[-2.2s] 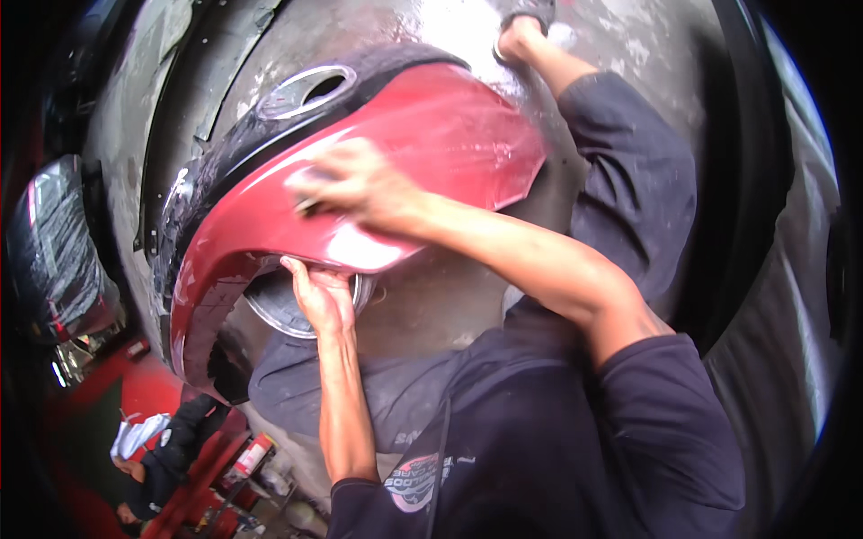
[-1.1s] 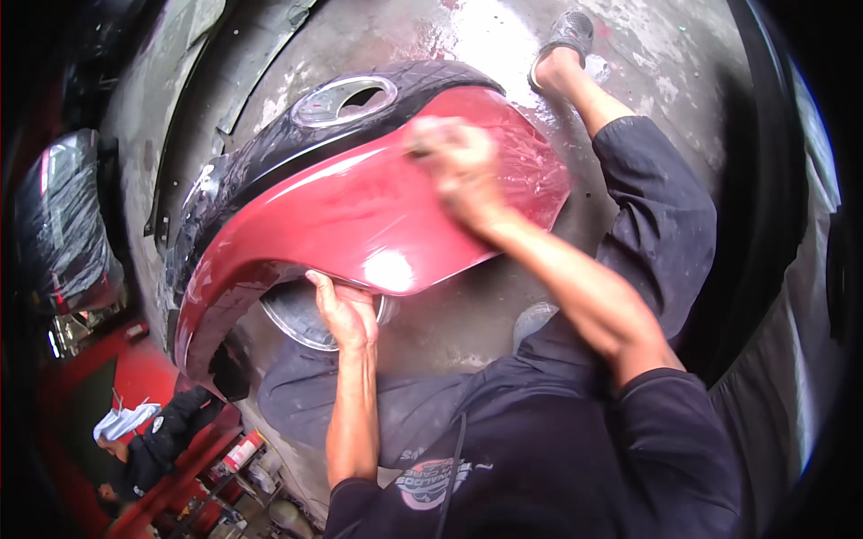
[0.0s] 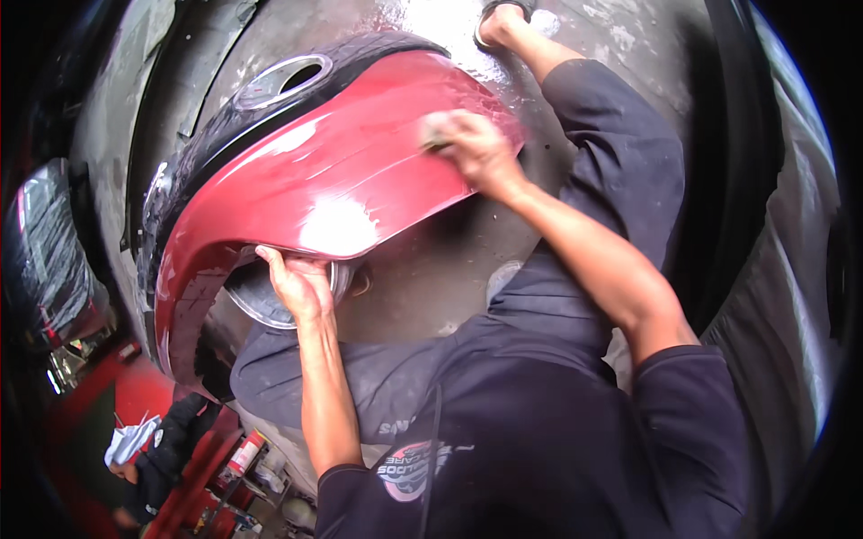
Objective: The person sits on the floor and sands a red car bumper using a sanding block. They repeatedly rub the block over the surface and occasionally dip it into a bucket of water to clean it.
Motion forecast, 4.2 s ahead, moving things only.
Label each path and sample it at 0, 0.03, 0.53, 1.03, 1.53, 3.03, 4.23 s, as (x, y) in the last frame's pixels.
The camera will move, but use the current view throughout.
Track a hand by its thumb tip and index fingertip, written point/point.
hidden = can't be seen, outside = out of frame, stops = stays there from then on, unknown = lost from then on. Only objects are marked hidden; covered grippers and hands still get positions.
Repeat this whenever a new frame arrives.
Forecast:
small sanding block: (434, 132) (458, 125) (439, 166) (336, 212) (263, 233) (420, 105) (233, 210)
right hand: (387, 171)/(366, 156) (410, 160)/(393, 144) (446, 184)/(437, 159) (351, 219)/(326, 199) (287, 246)/(252, 233) (423, 120)/(406, 101) (259, 212)/(225, 202)

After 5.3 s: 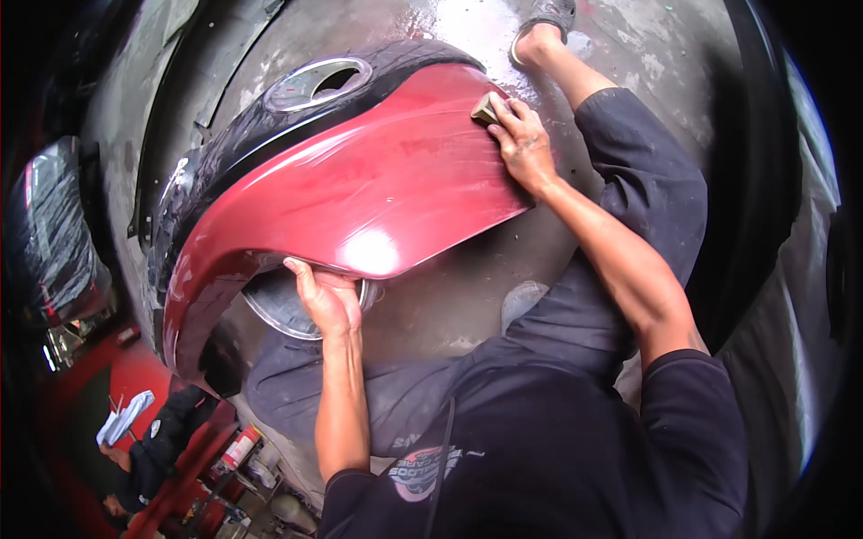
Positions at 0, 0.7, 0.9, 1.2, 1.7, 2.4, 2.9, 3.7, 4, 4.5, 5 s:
small sanding block: (487, 110) (275, 258) (453, 178) (295, 244) (381, 230) (267, 252) (243, 257) (292, 224) (422, 195) (372, 202) (299, 219)
right hand: (490, 124)/(485, 99) (306, 263)/(269, 259) (466, 195)/(443, 172) (331, 250)/(285, 243) (409, 237)/(363, 227) (312, 256)/(268, 248) (298, 257)/(246, 256) (331, 225)/(280, 225) (446, 199)/(407, 185) (405, 204)/(361, 198) (334, 224)/(289, 221)

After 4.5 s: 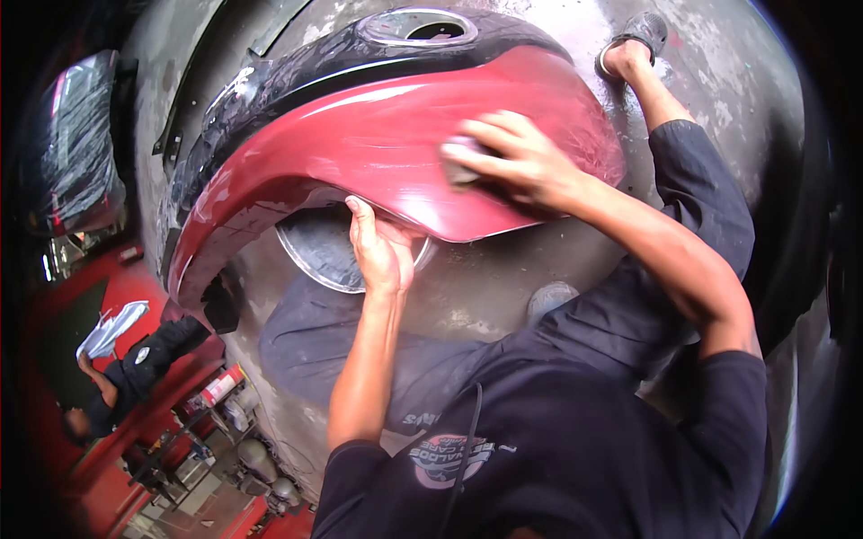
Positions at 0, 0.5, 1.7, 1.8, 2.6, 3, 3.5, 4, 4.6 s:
small sanding block: (460, 160) (378, 155) (478, 143) (480, 143) (562, 99) stops
left hand: (344, 200)/(375, 177) (344, 202)/(371, 175) (347, 200)/(381, 175) (347, 197)/(379, 172) (405, 194)/(413, 207) (300, 165)/(306, 147) (565, 219)/(553, 162) (374, 171)/(332, 118) (519, 170)/(497, 110)
right hand: (491, 173)/(453, 153) (413, 172)/(369, 154) (494, 160)/(471, 134) (494, 160)/(474, 133) (569, 121)/(568, 86) (564, 122)/(564, 89) stops

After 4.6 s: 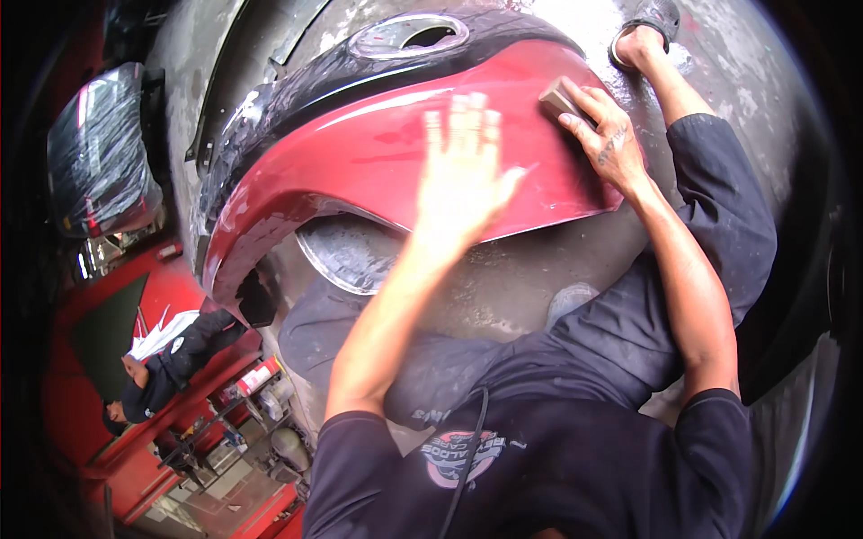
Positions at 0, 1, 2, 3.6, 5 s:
small sanding block: (561, 100) (565, 96) (544, 110) (381, 202) (270, 186)
left hand: (520, 172)/(493, 112) (420, 225)/(402, 183) (416, 235)/(421, 249) (353, 192)/(371, 164) (359, 200)/(374, 170)
right hand: (565, 118)/(568, 81) (570, 114)/(569, 78) (551, 135)/(548, 93) (416, 203)/(355, 194) (325, 186)/(269, 183)

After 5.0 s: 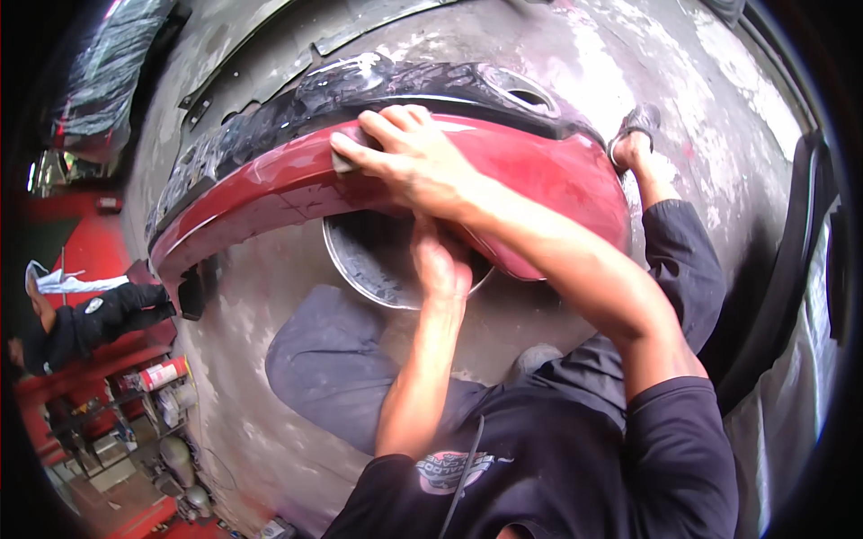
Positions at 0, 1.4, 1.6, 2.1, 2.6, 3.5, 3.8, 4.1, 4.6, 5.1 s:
small sanding block: (349, 152) (417, 146) (359, 125) (306, 146) (304, 149) (298, 145) (545, 141) (466, 137) (555, 152) (539, 148)
left hand: (418, 209)/(433, 188) (413, 212)/(432, 195) (415, 209)/(432, 188) (418, 209)/(438, 194) (418, 217)/(427, 201) (420, 211)/(437, 200) (415, 210)/(438, 191) (397, 213)/(419, 197) (394, 214)/(415, 195) (404, 208)/(427, 192)
right hand: (401, 180)/(360, 147) (429, 160)/(406, 130) (387, 154)/(359, 117) (327, 162)/(297, 136) (333, 171)/(297, 137) (320, 167)/(291, 138) (527, 159)/(524, 120) (470, 156)/(466, 125) (549, 172)/(548, 137) (537, 169)/(535, 137)

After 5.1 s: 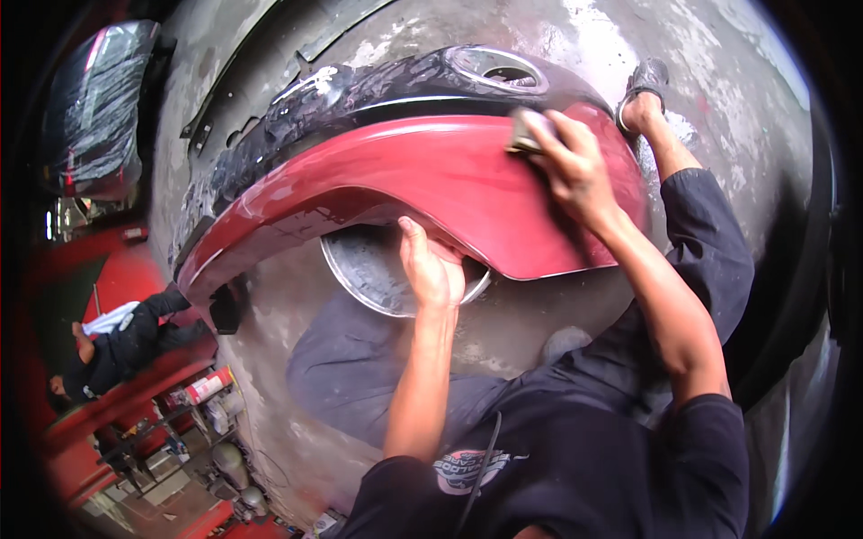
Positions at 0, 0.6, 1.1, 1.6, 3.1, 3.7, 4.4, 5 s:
small sanding block: (526, 132) (408, 179) (354, 183) (329, 191) (511, 243) (469, 227) (620, 158) (586, 169)
left hand: (396, 216)/(421, 194) (414, 208)/(434, 186) (418, 208)/(431, 184) (415, 211)/(424, 191) (403, 213)/(427, 191) (396, 212)/(423, 190) (458, 215)/(460, 227) (367, 171)/(339, 137)
right hand: (529, 155)/(518, 122) (429, 200)/(401, 168) (391, 202)/(346, 178) (372, 212)/(318, 184) (522, 265)/(503, 230) (484, 245)/(460, 213) (623, 172)/(626, 142) (588, 184)/(589, 151)

